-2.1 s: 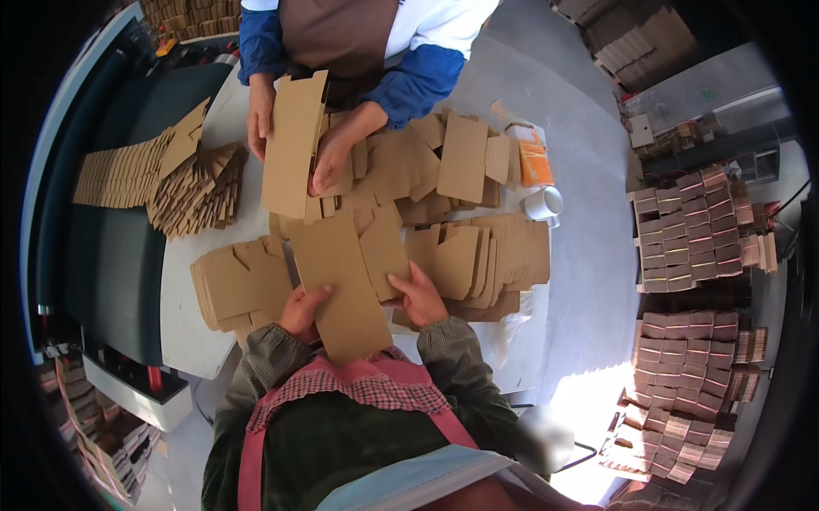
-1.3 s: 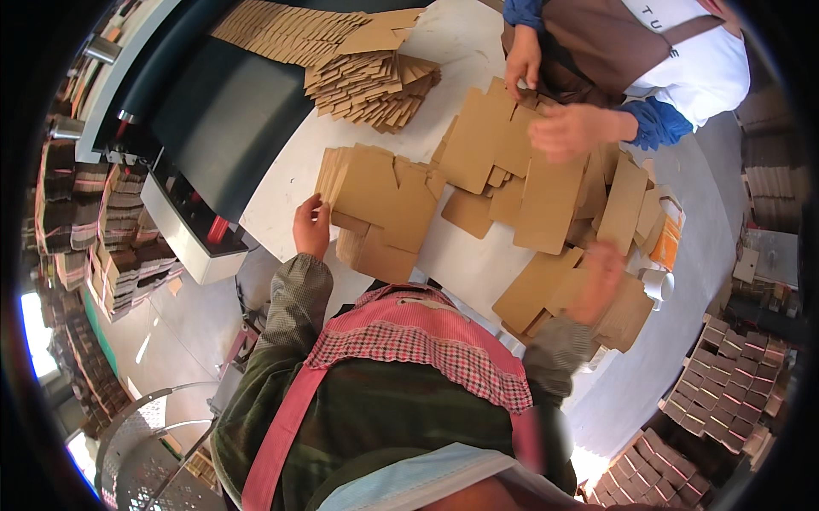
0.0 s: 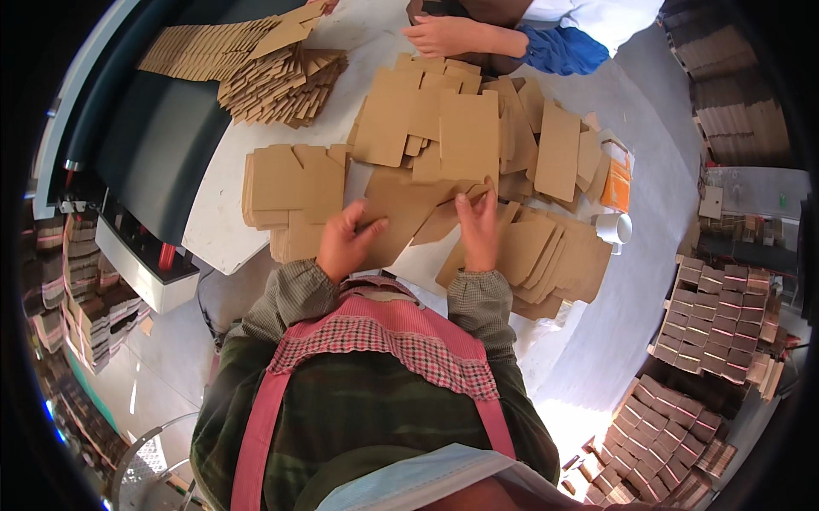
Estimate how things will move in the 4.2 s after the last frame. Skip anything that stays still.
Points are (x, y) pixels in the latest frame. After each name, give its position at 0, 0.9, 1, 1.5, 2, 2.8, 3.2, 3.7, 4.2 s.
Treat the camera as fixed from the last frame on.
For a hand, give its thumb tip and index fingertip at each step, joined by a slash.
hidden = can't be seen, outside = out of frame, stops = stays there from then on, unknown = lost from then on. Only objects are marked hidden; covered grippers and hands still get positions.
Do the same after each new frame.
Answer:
flat brown cardboard box blank: (408, 215) (428, 235) (431, 237) (517, 264) (497, 241) (556, 254) (556, 254) hidden hidden
notched brown cardboard box blank: (470, 135) (470, 135) (470, 135) (470, 135) (470, 135) (475, 177) (511, 181) (469, 226) (476, 345)
left hand: (386, 227)/(379, 204) (416, 222)/(385, 168) (419, 232)/(398, 176) (377, 236)/(381, 219) (259, 215)/(258, 206) (452, 181)/(449, 170) (481, 185)/(475, 162) (456, 241)/(450, 180) (423, 313)/(431, 284)
right hand: (459, 194)/(477, 180) (476, 190)/(454, 178) (490, 193)/(469, 178) (547, 285)/(573, 279) (515, 240)/(544, 229) (522, 167)/(522, 172) (546, 170)/(528, 163) (516, 273)/(514, 252) (511, 373)/(510, 337)

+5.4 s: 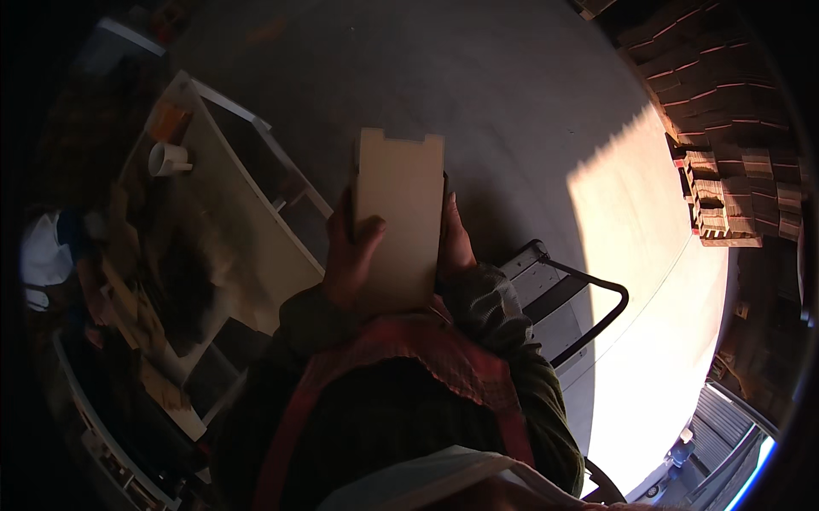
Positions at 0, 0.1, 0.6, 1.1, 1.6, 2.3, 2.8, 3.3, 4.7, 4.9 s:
notched brown cardboard box blank: (399, 220) (411, 185) (369, 27) outside outside (100, 66) (67, 139) (51, 191) (45, 308) (47, 321)
left hand: (381, 224)/(362, 187) (390, 196)/(363, 166) (360, 47)/(335, 47) outside (172, 3)/(169, 22) (92, 80)/(96, 84) (68, 153)/(70, 148) (53, 199)/(55, 195) (46, 313)/(49, 315) (48, 326)/(51, 328)
right hand: (453, 196)/(414, 190) (461, 166)/(421, 164) (422, 31)/(400, 44) outside outside (104, 63)/(105, 73) (72, 136)/(73, 140) (59, 187)/(57, 188) (46, 305)/(50, 308) (47, 319)/(51, 322)

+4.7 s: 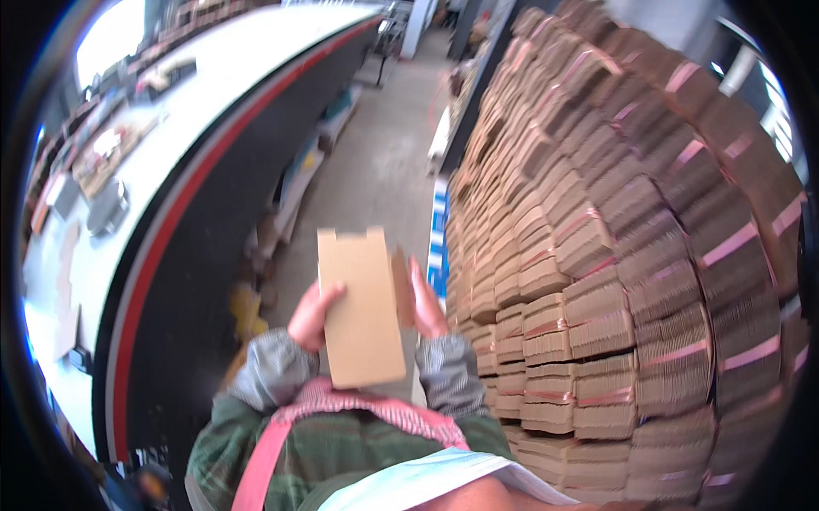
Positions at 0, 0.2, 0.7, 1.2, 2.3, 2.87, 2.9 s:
notched brown cardboard box blank: (361, 307) (380, 227) (411, 125) (425, 78) (418, 42) (433, 31) (435, 31)
left hand: (345, 288)/(352, 274) (361, 201)/(364, 199) (404, 103)/(396, 108) (422, 64)/(408, 68) (418, 34)/(420, 36) (431, 32)/(432, 33) (429, 32)/(430, 33)
right hand: (418, 270)/(411, 260) (417, 198)/(408, 195) (436, 116)/(420, 119) (439, 73)/(422, 76) (424, 46)/(427, 47) (454, 29)/(453, 29) (454, 26)/(453, 25)

